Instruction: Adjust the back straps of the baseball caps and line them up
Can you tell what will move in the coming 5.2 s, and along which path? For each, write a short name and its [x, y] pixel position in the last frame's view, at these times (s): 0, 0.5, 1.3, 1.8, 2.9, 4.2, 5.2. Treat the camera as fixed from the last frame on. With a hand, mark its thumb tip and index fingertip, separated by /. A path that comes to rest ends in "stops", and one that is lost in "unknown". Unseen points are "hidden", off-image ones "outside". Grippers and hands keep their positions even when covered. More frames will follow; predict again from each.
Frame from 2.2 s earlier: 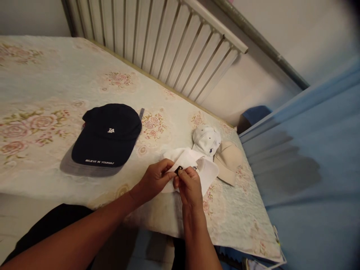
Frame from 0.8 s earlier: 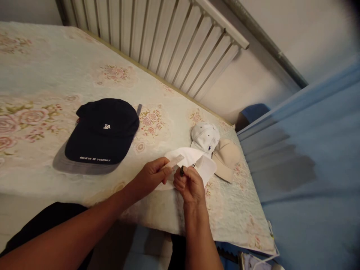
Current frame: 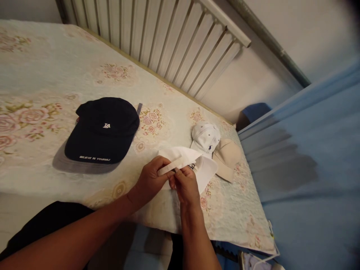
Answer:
left hand: [172, 171]/[171, 169] [172, 170]/[168, 170] [173, 170]/[168, 177] [172, 169]/[168, 170] [171, 168]/[167, 171] [175, 170]/[172, 178] [174, 170]/[170, 181]
right hand: [175, 167]/[172, 171] [175, 166]/[173, 171] [187, 166]/[189, 175] [176, 168]/[174, 171] [178, 167]/[182, 170] [184, 165]/[187, 160] [183, 166]/[186, 161]

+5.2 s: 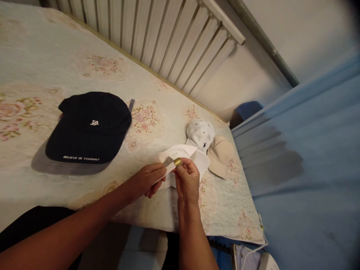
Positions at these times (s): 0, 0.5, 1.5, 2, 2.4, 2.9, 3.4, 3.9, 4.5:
left hand: [168, 169]/[163, 181] [168, 168]/[164, 181] [168, 168]/[163, 178] [166, 166]/[162, 176] [167, 167]/[163, 176] [165, 168]/[163, 174] [163, 166]/[161, 172] [165, 168]/[160, 168] [159, 166]/[162, 170]
right hand: [177, 165]/[180, 160] [177, 165]/[180, 160] [177, 165]/[177, 163] [176, 165]/[176, 162] [174, 167]/[175, 162] [171, 167]/[172, 164] [170, 167]/[168, 164] [177, 164]/[167, 166] [189, 161]/[187, 167]

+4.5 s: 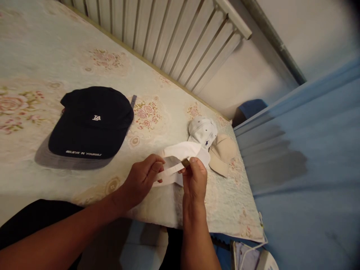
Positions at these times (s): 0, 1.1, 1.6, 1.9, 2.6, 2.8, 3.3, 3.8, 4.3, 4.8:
left hand: [161, 163]/[164, 167] [172, 162]/[172, 168] [170, 163]/[174, 166] [169, 163]/[175, 164] [170, 163]/[171, 170] [169, 163]/[171, 167] [166, 153]/[167, 154] [161, 161]/[167, 145] [157, 147]/[161, 144] [164, 151]/[165, 151]
right hand: [191, 158]/[189, 164] [182, 161]/[179, 168] [188, 159]/[183, 165] [182, 160]/[178, 167] [188, 160]/[183, 169] [179, 163]/[175, 166] [192, 159]/[187, 162] [185, 160]/[181, 162] [190, 158]/[185, 161] [188, 159]/[183, 161]

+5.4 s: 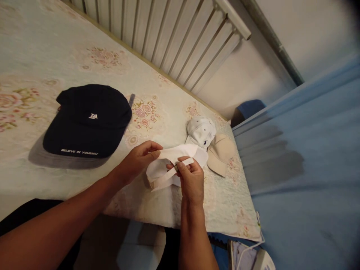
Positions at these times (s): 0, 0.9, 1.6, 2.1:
right hand: [178, 161]/[179, 159] [198, 158]/[197, 152] [206, 163]/[207, 161] [201, 166]/[203, 163]

